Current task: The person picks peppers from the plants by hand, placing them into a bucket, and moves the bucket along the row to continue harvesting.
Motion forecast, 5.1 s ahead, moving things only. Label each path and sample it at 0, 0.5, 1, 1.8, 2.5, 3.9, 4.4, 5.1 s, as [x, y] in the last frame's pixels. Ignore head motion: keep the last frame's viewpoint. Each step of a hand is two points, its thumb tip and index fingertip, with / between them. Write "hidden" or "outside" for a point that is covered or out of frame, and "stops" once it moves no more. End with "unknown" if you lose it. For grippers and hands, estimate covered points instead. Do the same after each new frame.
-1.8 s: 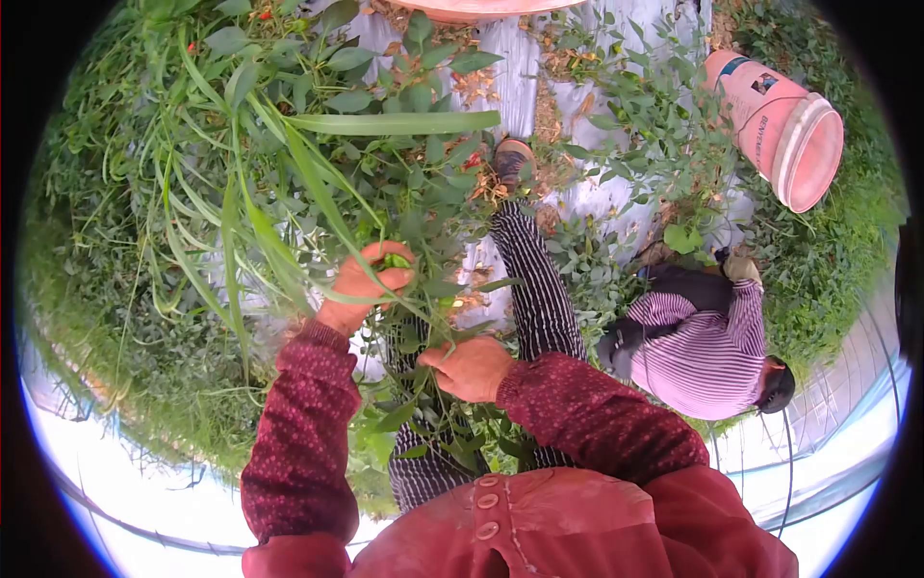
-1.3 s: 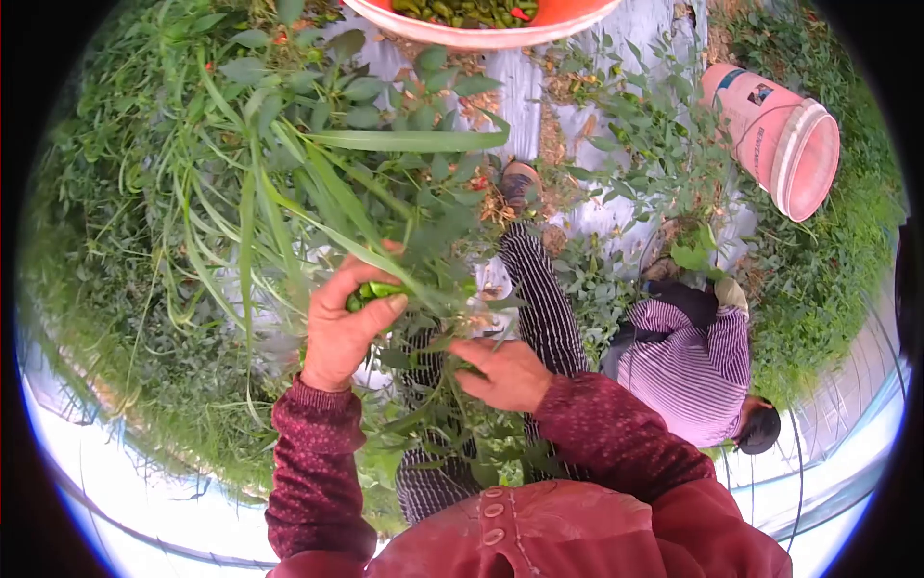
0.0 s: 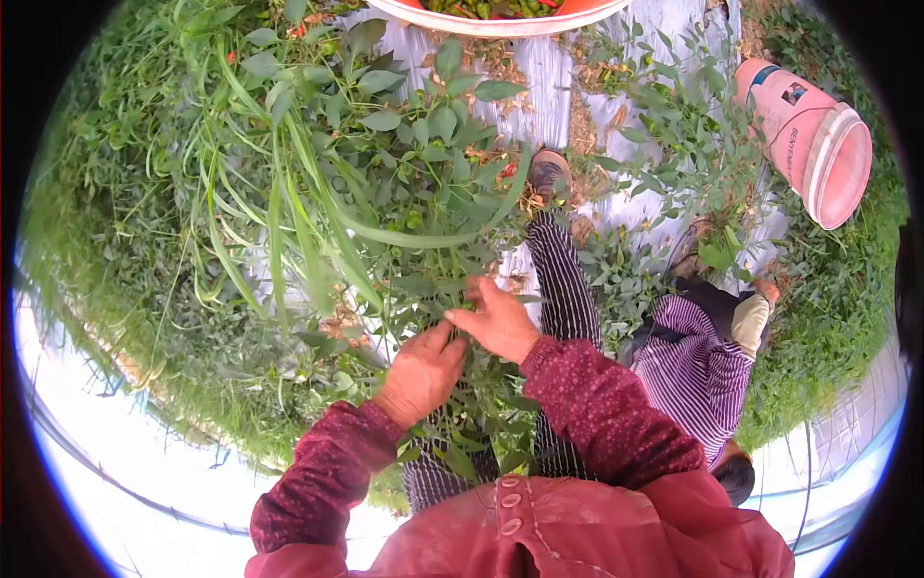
left hand: [457, 362]/[460, 340] [415, 267]/[417, 253] [386, 236]/[387, 223] [386, 280]/[393, 256] [423, 262]/[418, 248] [430, 211]/[429, 203] [425, 219]/[422, 206] [425, 222]/[414, 214]
right hand: [455, 311]/[469, 281] [441, 306]/[443, 280] [451, 302]/[449, 283] [459, 288]/[457, 266] [466, 268]/[458, 264] [453, 295]/[453, 286] [454, 297]/[453, 288] [426, 290]/[431, 270]

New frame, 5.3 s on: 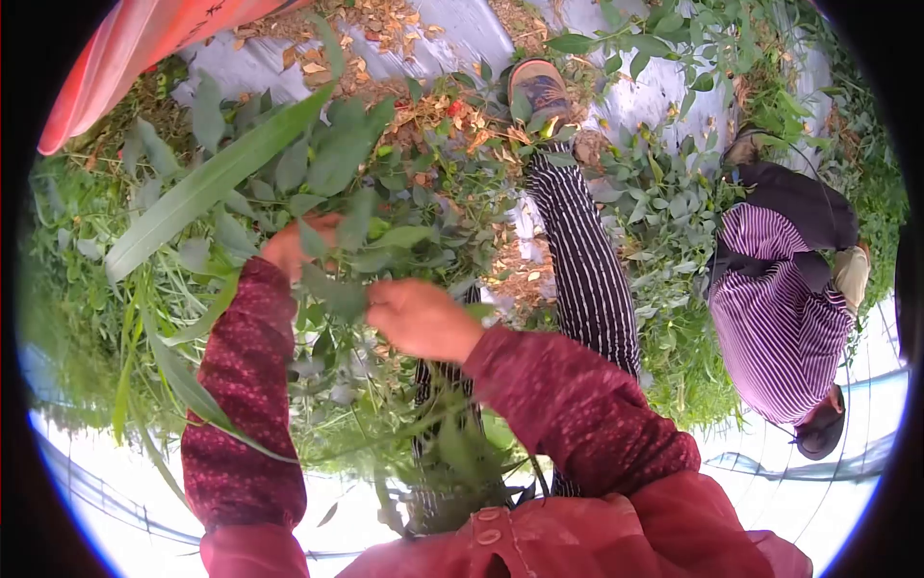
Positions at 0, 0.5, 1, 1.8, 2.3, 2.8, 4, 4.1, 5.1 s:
left hand: [355, 234]/[354, 230] [340, 251]/[347, 244] [346, 235]/[351, 225] [348, 239]/[354, 230] [347, 237]/[352, 228] [379, 231]/[387, 214] [248, 207]/[255, 187] [255, 220]/[262, 203] [287, 197]/[295, 199]
right hand: [380, 309]/[374, 298] [369, 239]/[359, 216] [367, 249]/[378, 235] [389, 273]/[393, 264] [375, 287]/[369, 266] [408, 292]/[430, 282] [358, 329]/[343, 303] [355, 330]/[341, 304] [336, 317]/[335, 308]

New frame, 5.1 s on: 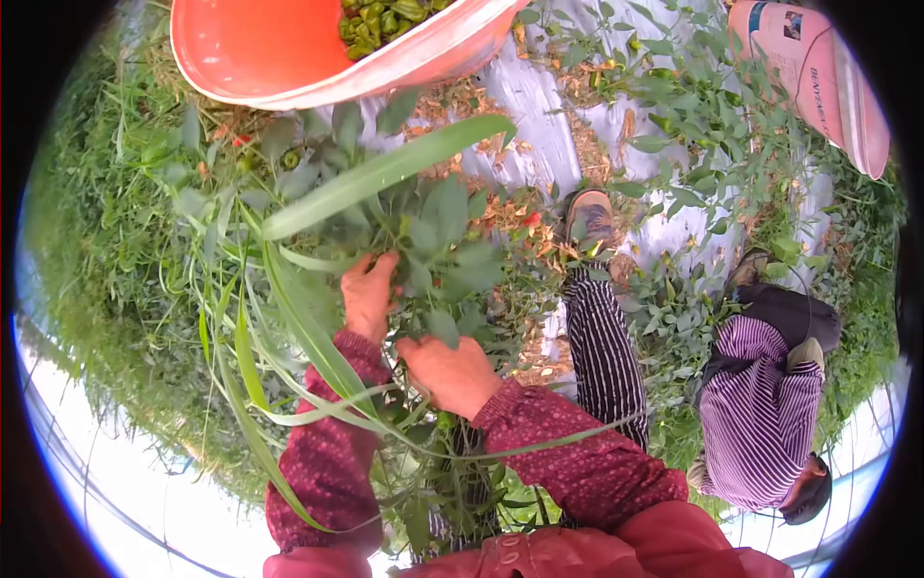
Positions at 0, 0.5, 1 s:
left hand: [391, 255]/[392, 258] [318, 263]/[326, 253] [255, 101]/[260, 53]
right hand: [418, 366]/[418, 359] [404, 341]/[407, 367] [406, 351]/[407, 371]

